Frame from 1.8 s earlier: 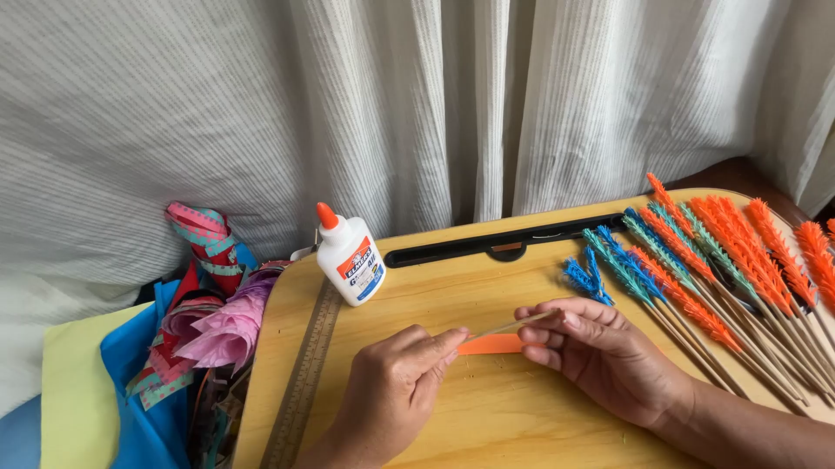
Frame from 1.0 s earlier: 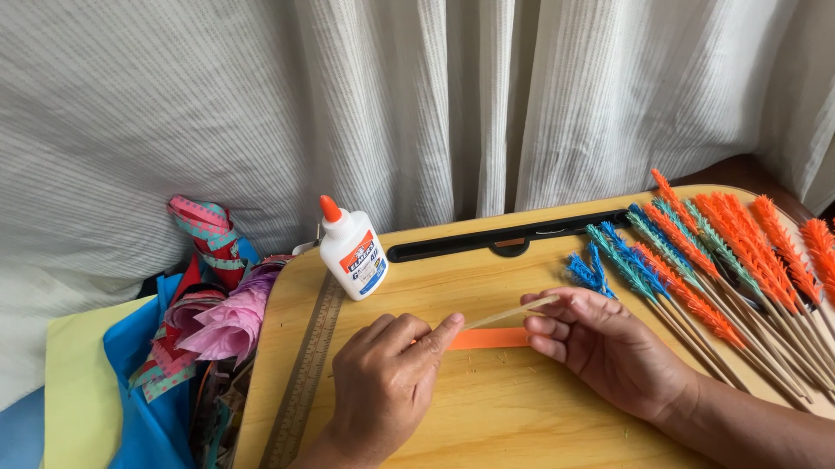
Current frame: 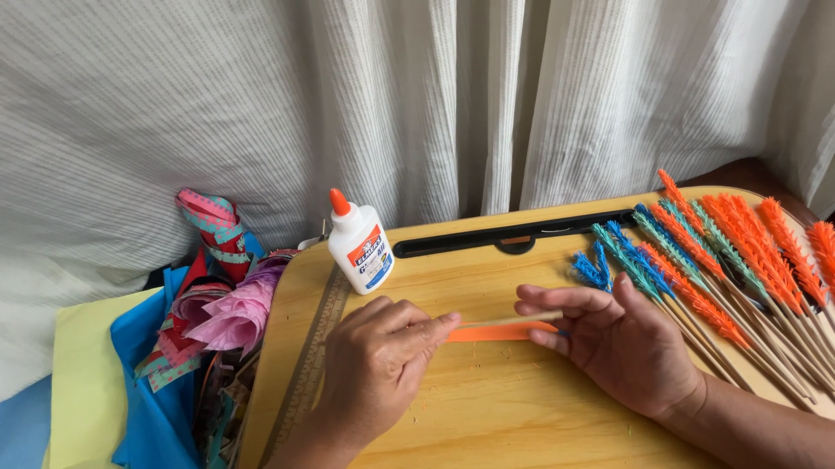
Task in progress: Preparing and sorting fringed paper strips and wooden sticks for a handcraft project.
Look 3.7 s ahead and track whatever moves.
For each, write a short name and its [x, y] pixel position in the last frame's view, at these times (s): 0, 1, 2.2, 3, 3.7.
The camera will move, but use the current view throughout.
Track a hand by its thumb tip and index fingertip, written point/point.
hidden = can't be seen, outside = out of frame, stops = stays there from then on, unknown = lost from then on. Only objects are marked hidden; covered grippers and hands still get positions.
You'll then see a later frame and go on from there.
thin bare wooden stick: [441, 327] [423, 354] [436, 342] [540, 233] [539, 238]
left hand: [441, 327]/[457, 314] [450, 335]/[456, 335] [437, 348]/[462, 325] [518, 242]/[527, 257] [493, 254]/[482, 271]
right hand: [618, 275]/[538, 299] [557, 323]/[537, 335] [557, 325]/[537, 314] [546, 451]/[562, 442] outside/[584, 452]

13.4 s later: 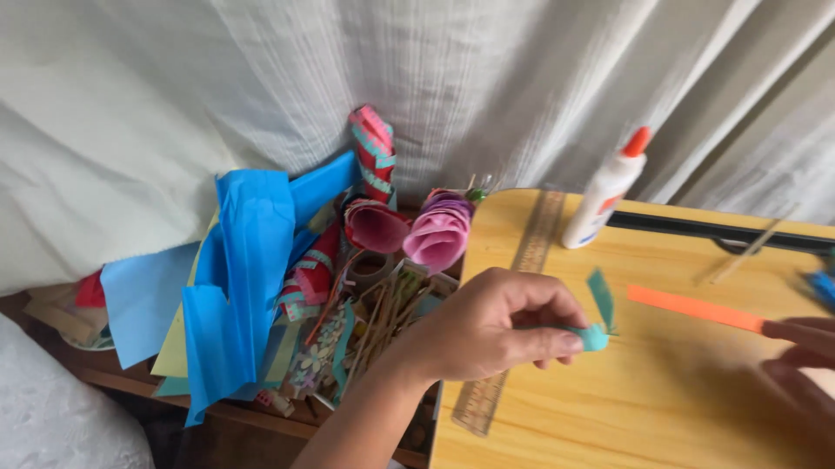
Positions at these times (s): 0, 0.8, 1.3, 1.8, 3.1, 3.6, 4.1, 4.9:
teal fringed paper strip: [598, 326] outside outside outside hidden hidden [716, 385] outside
large bright blue paper sheet: [245, 274] [245, 274] [245, 274] [245, 274] [250, 255] [198, 187] [261, 293] [372, 263]
left hand: [579, 347]/[583, 339] outside [798, 359]/[787, 347] [738, 322]/[733, 297] [221, 291]/[209, 295] [169, 204]/[162, 213] [229, 247]/[211, 239] [785, 455]/[770, 351]
right hand: [776, 367]/[770, 326] outside/[789, 369] outside [753, 326]/[761, 316] unknown

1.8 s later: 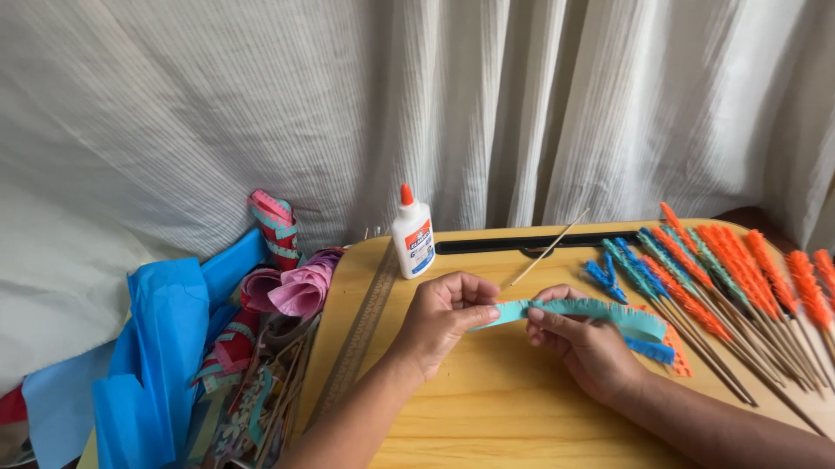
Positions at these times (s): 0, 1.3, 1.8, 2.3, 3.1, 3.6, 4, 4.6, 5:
teal fringed paper strip: [574, 309] hidden hidden [526, 369] [542, 369] [562, 344] [542, 341] stops
large bright blue paper sheet: [159, 349] [171, 339] [95, 286] [177, 372] [209, 323] stops
left hand: [500, 314]/[497, 295] [141, 378]/[131, 384] [64, 306]/[58, 315] [136, 334]/[121, 330] [536, 411]/[535, 332] [476, 324]/[508, 324] [572, 330]/[589, 338] [638, 398]/[635, 407] [507, 275]/[504, 278]

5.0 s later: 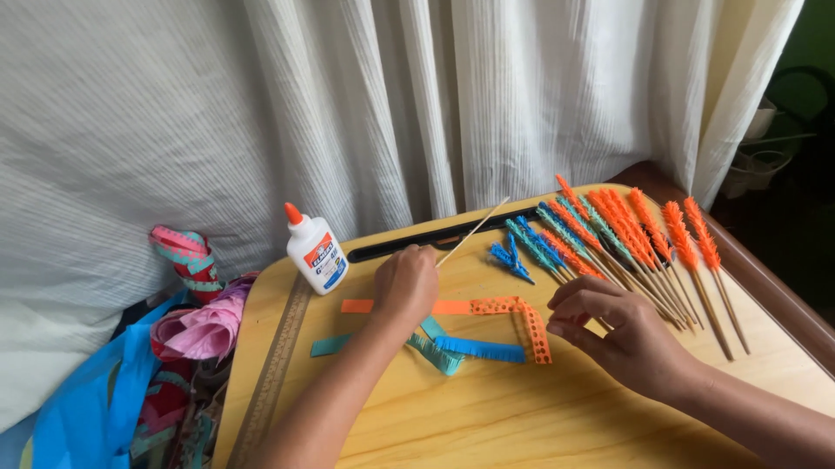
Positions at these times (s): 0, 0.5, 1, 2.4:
thin bare wooden stick: [459, 244] [411, 195] [373, 171] [462, 395]
teal fringed paper strip: [424, 347] [424, 347] [403, 357] [357, 355]
blue fringed paper strip: [479, 349] [479, 349] [459, 354] [489, 365]
left hand: [428, 269]/[425, 272] [388, 263]/[391, 274] [358, 277]/[362, 273] [381, 343]/[385, 330]
right hand: [555, 324]/[552, 325] [481, 356]/[467, 337] [459, 297]/[453, 314] [418, 339]/[409, 326]

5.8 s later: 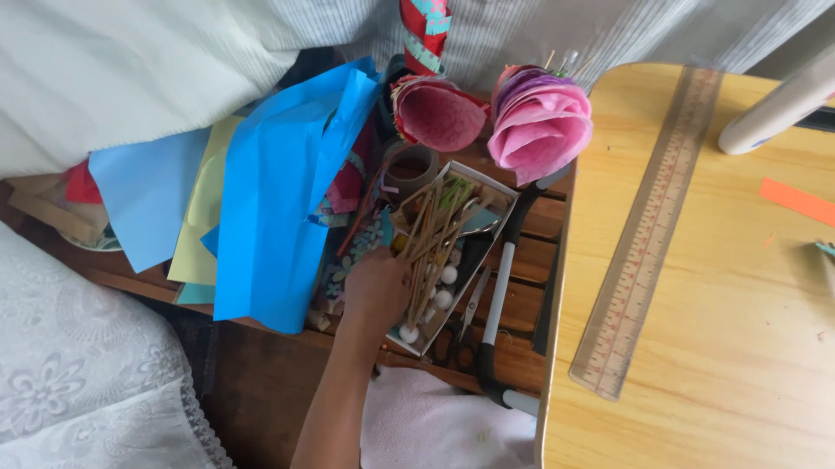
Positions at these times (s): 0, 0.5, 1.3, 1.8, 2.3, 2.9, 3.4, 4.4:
small lavender-gray craft tool: hidden hidden [621, 198] outside outside hidden hidden outside
left hand: [400, 282]/[406, 277] [396, 285]/[397, 283] [664, 259]/[652, 172] outside outside outside outside outside

